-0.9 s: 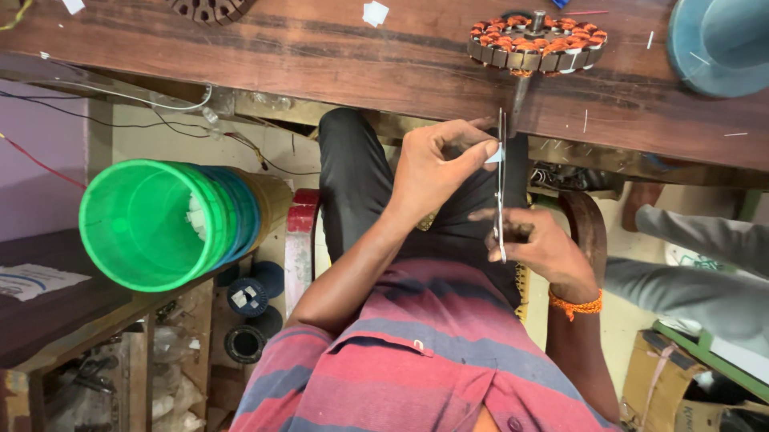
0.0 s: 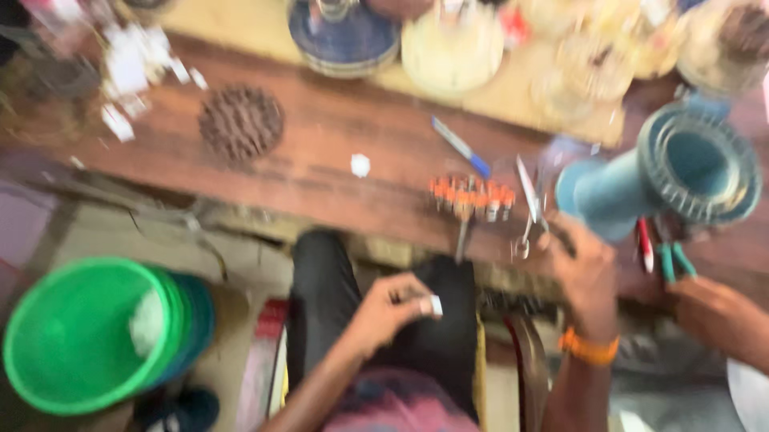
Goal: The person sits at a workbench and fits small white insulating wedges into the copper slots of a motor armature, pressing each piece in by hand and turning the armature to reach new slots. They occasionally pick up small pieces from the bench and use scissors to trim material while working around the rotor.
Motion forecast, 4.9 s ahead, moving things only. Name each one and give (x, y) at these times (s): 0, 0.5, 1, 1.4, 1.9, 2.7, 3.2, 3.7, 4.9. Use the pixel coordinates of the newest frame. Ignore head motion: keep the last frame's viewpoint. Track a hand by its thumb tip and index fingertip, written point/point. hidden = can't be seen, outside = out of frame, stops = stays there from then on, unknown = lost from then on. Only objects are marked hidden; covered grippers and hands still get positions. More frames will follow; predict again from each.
small white insulating wedge: (435, 305) (438, 292) (446, 290) (425, 270) (434, 264) (425, 266) (422, 269) (420, 271) (416, 324)
left hand: (429, 306)/(431, 302) (430, 292)/(432, 292) (443, 289)/(445, 288) (421, 269)/(423, 270) (428, 270)/(427, 261) (416, 272)/(418, 261) (413, 280)/(416, 280) (410, 272)/(409, 268) (410, 334)/(415, 321)
right hand: (539, 244)/(549, 222) (440, 301)/(443, 286) (455, 303)/(457, 294) (436, 279)/(440, 269) (440, 261)/(442, 262) (428, 268)/(434, 260) (426, 286)/(432, 283) (423, 273)/(422, 266) (426, 324)/(430, 320)

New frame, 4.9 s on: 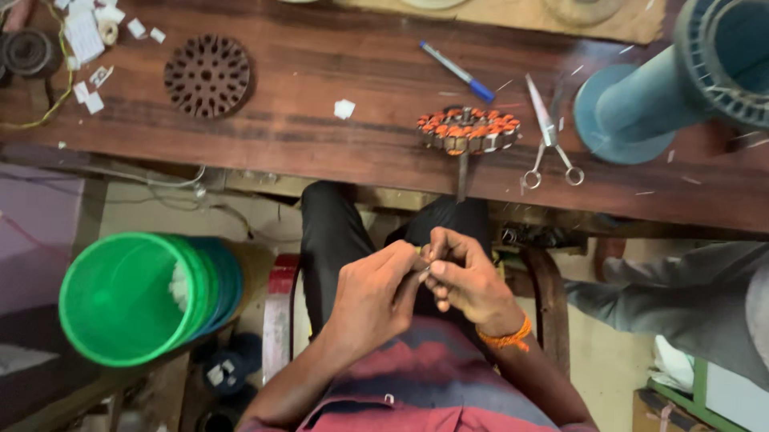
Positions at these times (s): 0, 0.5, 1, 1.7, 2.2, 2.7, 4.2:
small white insulating wedge: (427, 268) (480, 244) (484, 231) (517, 229) (484, 131) (485, 139) (493, 116)
copper-wound motor armature with shaft: (469, 131) (469, 131) (474, 118) (477, 121) (470, 106) (473, 111) (476, 117)
left hand: (418, 278)/(422, 266) (451, 183)/(474, 141) (464, 133)/(481, 50) (477, 136)/(503, 72) (477, 123)/(489, 76) (477, 128)/(489, 83) (486, 132)/(494, 80)
right hand: (438, 266)/(443, 262) (483, 246)/(480, 240) (490, 228)/(492, 222) (520, 228)/(531, 217) (491, 131)/(497, 127) (485, 133)/(499, 132) (504, 117)/(507, 108)

